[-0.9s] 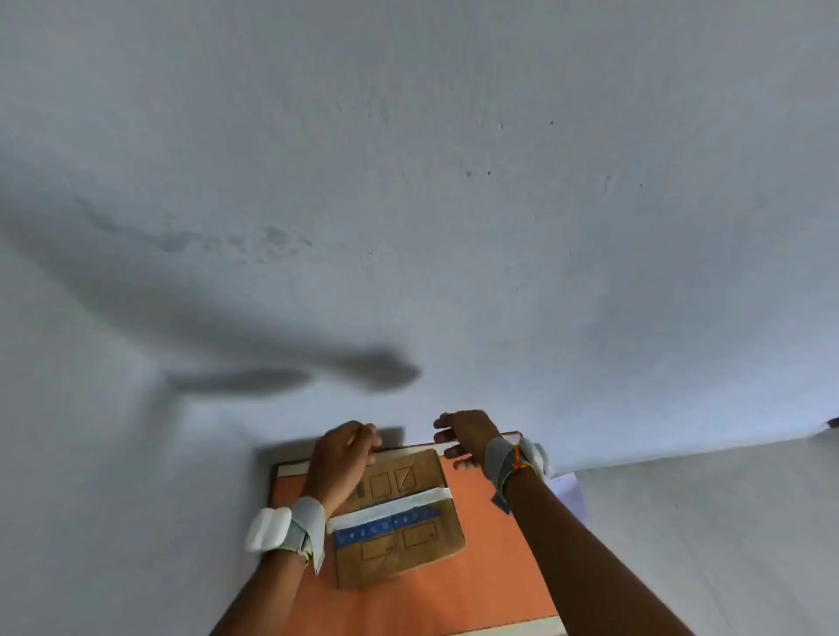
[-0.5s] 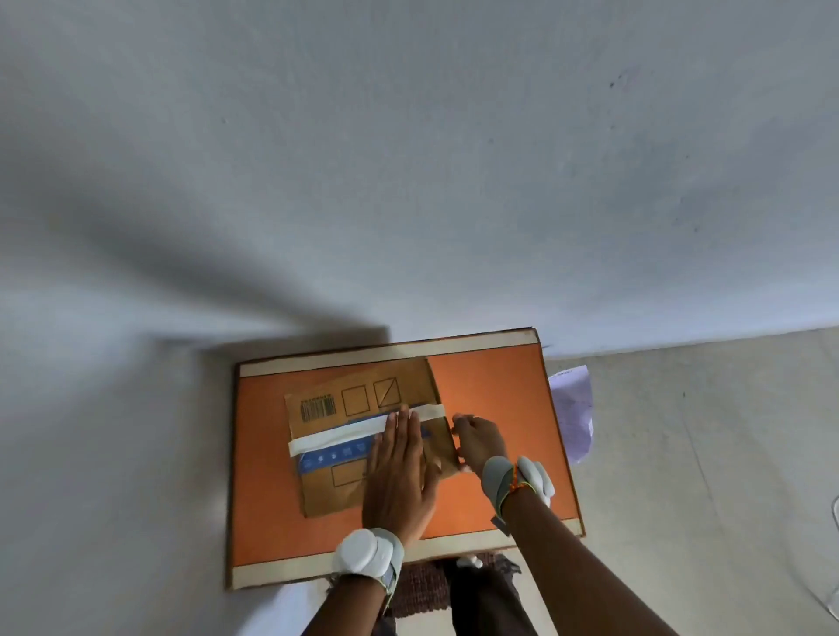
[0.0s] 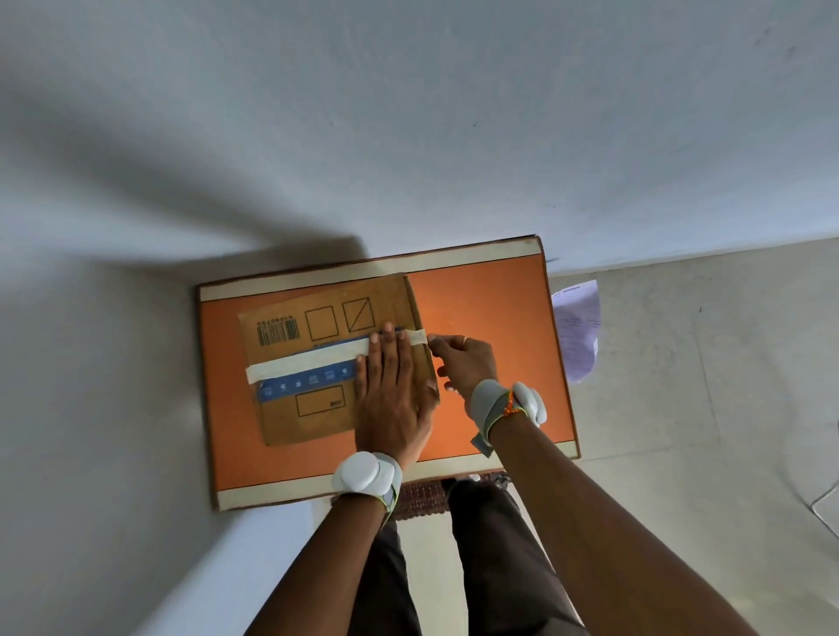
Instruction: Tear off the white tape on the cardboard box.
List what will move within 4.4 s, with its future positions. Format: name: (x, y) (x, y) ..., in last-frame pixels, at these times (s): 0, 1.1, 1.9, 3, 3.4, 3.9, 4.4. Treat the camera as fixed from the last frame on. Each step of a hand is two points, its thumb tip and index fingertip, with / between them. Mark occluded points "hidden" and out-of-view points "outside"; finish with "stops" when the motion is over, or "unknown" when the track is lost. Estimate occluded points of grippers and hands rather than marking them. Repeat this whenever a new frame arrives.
strip of white tape: (336, 354) (329, 352) (338, 342) (201, 371) (146, 364) (127, 366) (60, 342)
left hand: (426, 375)/(399, 338) (400, 350)/(390, 336) (323, 341)/(330, 347) (112, 397)/(145, 387) (37, 414)/(82, 395) (8, 429)/(65, 403) (15, 369)/(49, 371)
right hand: (429, 341)/(429, 354) (409, 335)/(400, 356) (384, 373)/(391, 349) (317, 390)/(356, 317) (340, 376)/(359, 316) (354, 364)/(363, 317) (304, 388)/(357, 325)

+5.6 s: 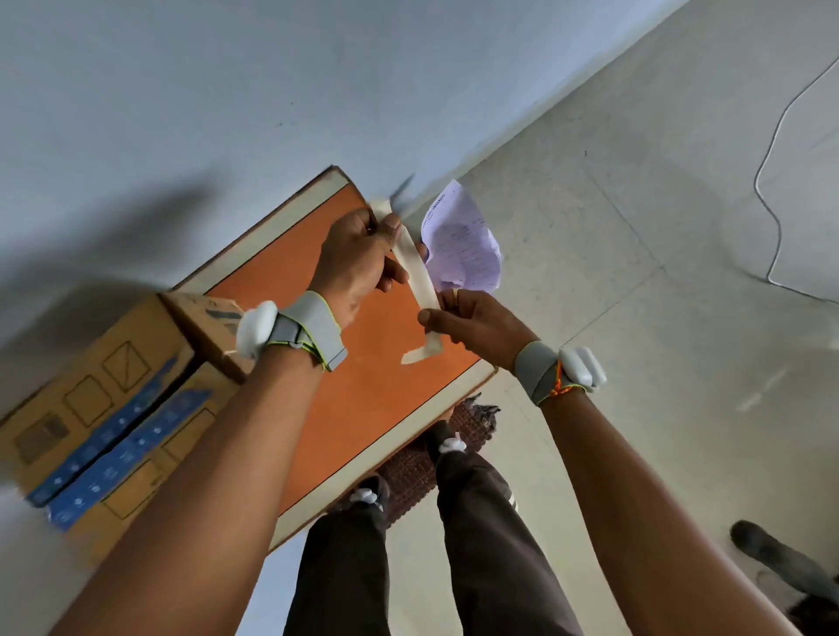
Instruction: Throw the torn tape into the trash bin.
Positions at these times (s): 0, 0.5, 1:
strip of white tape: (417, 273) (473, 259) (468, 256)
left hand: (395, 220)/(401, 233) (459, 225)/(465, 224) (449, 206)/(454, 206)
right hand: (421, 310)/(439, 329) (480, 286)/(481, 292) (472, 254)/(471, 271)

